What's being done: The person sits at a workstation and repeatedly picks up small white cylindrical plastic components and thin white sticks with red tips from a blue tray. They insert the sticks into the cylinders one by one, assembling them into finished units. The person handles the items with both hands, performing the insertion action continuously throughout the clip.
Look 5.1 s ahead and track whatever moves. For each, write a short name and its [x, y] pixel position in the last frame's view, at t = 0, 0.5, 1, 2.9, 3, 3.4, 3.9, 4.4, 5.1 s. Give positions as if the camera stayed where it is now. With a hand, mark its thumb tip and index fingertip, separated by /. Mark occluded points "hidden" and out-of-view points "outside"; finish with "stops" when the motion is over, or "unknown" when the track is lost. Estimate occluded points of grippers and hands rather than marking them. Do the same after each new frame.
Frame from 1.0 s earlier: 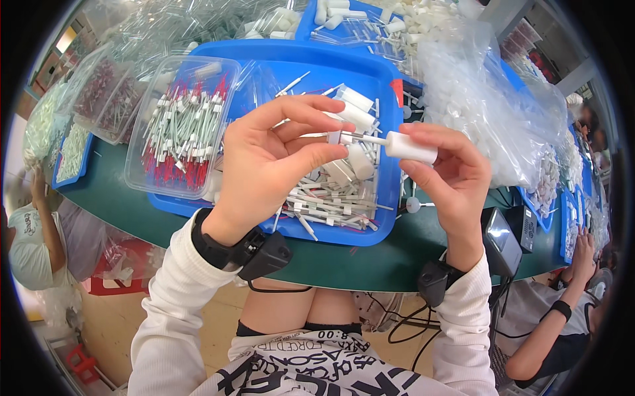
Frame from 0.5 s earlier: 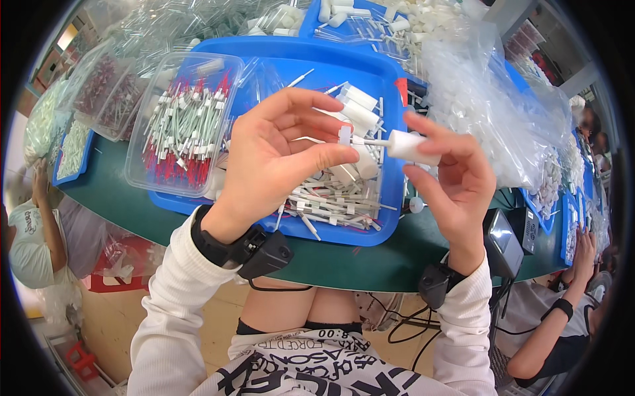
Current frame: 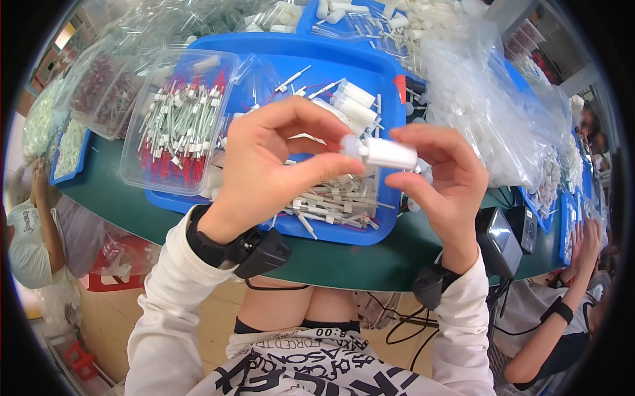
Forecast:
white cylindrical sleeve: [391, 154] [386, 156] [334, 134] [348, 132] [356, 130] [366, 140] [385, 146] [392, 169] [397, 165]
translucent cap with white stick: [350, 148] [355, 149] [307, 129] [322, 121] [329, 117] [342, 135] [353, 139] [366, 159] [368, 157]
clear plastic tube: hidden hidden hidden [385, 147] [385, 147] [393, 150] [403, 149] [394, 170] [400, 166]
left hand: [347, 166]/[342, 131] [354, 172]/[348, 137] [356, 153]/[364, 119] [341, 127]/[354, 122] [339, 121]/[352, 113] [327, 137]/[336, 124] [337, 155]/[348, 126] [344, 161]/[356, 149] [348, 176]/[355, 155]
right hand: [395, 174]/[409, 140] [401, 170]/[407, 148] [381, 165]/[392, 141] [385, 167]/[382, 144] [391, 164]/[390, 139] [402, 170]/[403, 143] [409, 166]/[412, 130] [382, 182]/[387, 146] [387, 182]/[396, 142]

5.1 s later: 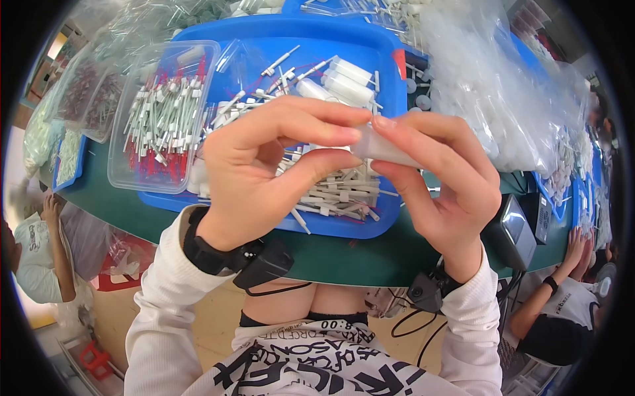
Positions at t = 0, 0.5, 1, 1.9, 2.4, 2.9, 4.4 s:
white cylindrical sleeve: [394, 148] [385, 156] [393, 149] [393, 156] [390, 161] [418, 150] [455, 170]
translucent cap with white stick: [359, 141] [354, 155] [362, 142] [359, 146] [357, 151] [426, 141] [477, 143]
clear plastic tube: [397, 149] [388, 156] [396, 151] [396, 157] [393, 162] [416, 153] [453, 173]
left hand: [338, 163]/[343, 139] [333, 164]/[337, 152] [343, 160]/[350, 124] [341, 163]/[347, 130] [333, 162]/[340, 152] [350, 134]/[342, 72] [333, 125]/[352, 115]
right hand: [384, 169]/[390, 122] [376, 166]/[385, 130] [387, 161]/[391, 128] [385, 172]/[399, 121] [378, 176]/[383, 135] [398, 165]/[392, 148] [468, 125]/[447, 172]

